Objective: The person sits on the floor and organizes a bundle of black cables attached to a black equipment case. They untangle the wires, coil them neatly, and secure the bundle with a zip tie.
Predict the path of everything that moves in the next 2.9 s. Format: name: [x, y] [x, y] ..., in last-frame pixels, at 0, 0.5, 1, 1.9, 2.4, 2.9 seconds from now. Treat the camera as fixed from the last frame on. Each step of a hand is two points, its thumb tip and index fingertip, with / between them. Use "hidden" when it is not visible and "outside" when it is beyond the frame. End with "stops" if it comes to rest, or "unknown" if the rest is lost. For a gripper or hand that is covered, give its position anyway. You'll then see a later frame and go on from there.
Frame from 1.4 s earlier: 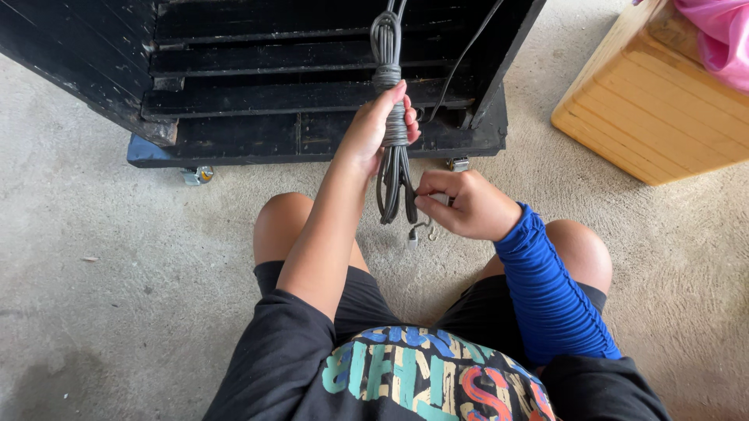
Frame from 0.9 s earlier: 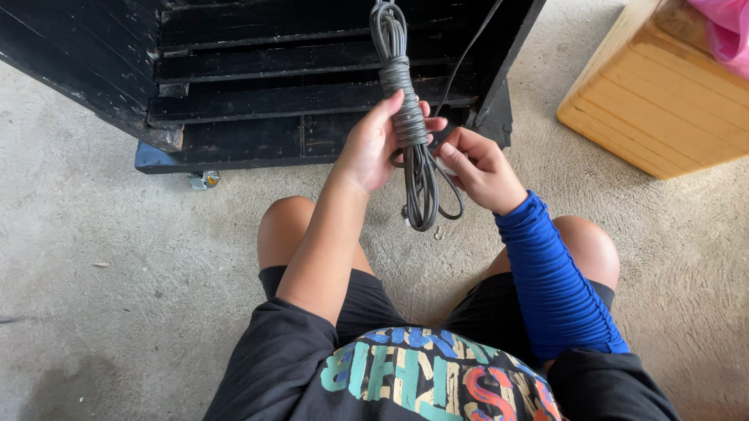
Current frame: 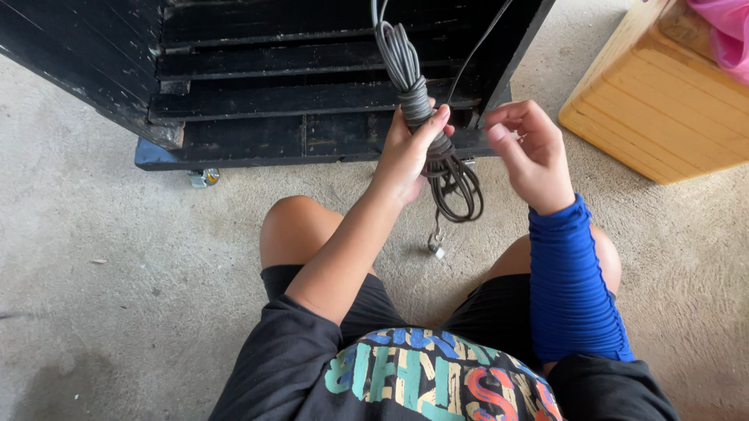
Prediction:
coiled gray cable bundle: [423, 122] [424, 122] [411, 118] [401, 122] [386, 113] [393, 116]
left hand: [445, 111]/[434, 103] [439, 106]/[433, 102] [420, 102]/[416, 94] [414, 112]/[405, 99] [373, 96]/[384, 92] [401, 107]/[403, 93]
right hand: [480, 139]/[484, 128] [455, 165]/[460, 148] [443, 167]/[443, 155] [447, 160]/[445, 145] [431, 175]/[441, 160] [424, 170]/[435, 158]

